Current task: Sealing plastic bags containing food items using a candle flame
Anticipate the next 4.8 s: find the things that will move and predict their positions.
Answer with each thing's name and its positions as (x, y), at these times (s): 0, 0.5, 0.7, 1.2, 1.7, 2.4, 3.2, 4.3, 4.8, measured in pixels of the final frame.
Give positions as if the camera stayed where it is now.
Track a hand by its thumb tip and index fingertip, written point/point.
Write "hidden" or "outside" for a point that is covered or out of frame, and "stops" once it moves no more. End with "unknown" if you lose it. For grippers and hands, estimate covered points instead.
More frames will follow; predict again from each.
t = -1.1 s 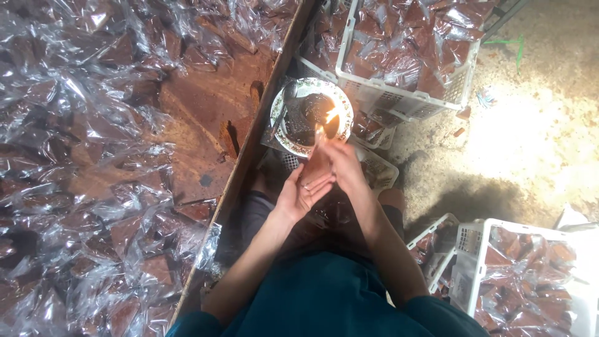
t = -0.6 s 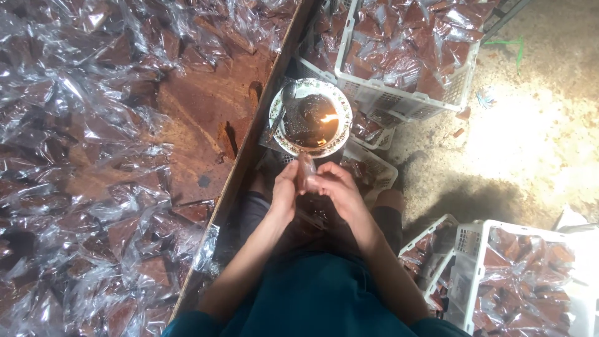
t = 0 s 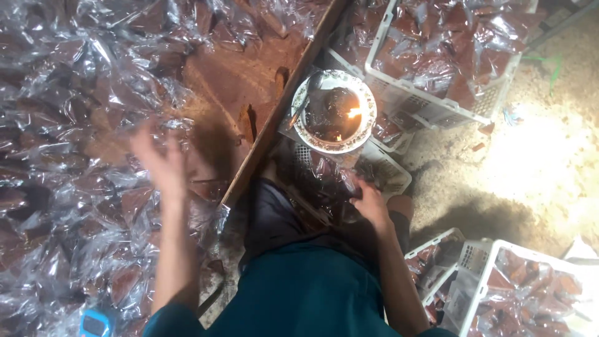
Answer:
clear plastic bag with brown food piece: (147, 125) (144, 129) (196, 131) (315, 182) (335, 193) (328, 199) (338, 171) (332, 174) hidden
left hand: (179, 137)/(157, 123) (148, 123)/(149, 121) (205, 131)/(207, 135) (314, 175)/(316, 177) (343, 205)/(335, 182) (328, 202)/(328, 197) (331, 162)/(339, 168) (326, 164)/(333, 162) (200, 122)/(171, 113)
right hand: (348, 202)/(352, 181) (329, 214)/(327, 203) (306, 207)/(316, 179) (324, 178)/(327, 178) (334, 175)/(341, 179) (342, 195)/(335, 188) (341, 160)/(331, 169) (343, 155)/(338, 146) (346, 205)/(351, 195)

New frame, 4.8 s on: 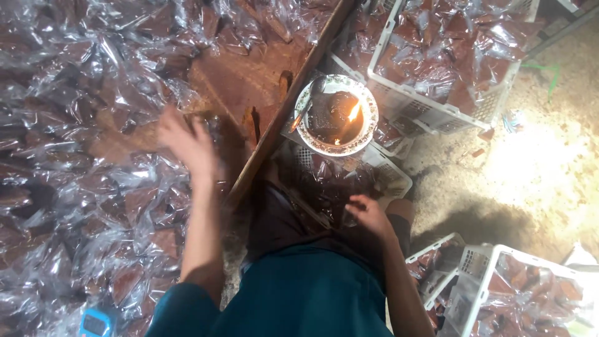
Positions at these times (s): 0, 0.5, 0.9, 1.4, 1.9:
clear plastic bag with brown food piece: (195, 134) (270, 144) (320, 169) (326, 176) (328, 173)
left hand: (204, 124)/(176, 115) (269, 144)/(261, 143) (322, 163)/(319, 153) (329, 171)/(321, 165) (333, 176)/(323, 148)
right hand: (347, 208)/(352, 199) (315, 196)/(325, 172) (334, 177)/(338, 167) (361, 165)/(359, 160) (349, 171)/(353, 166)

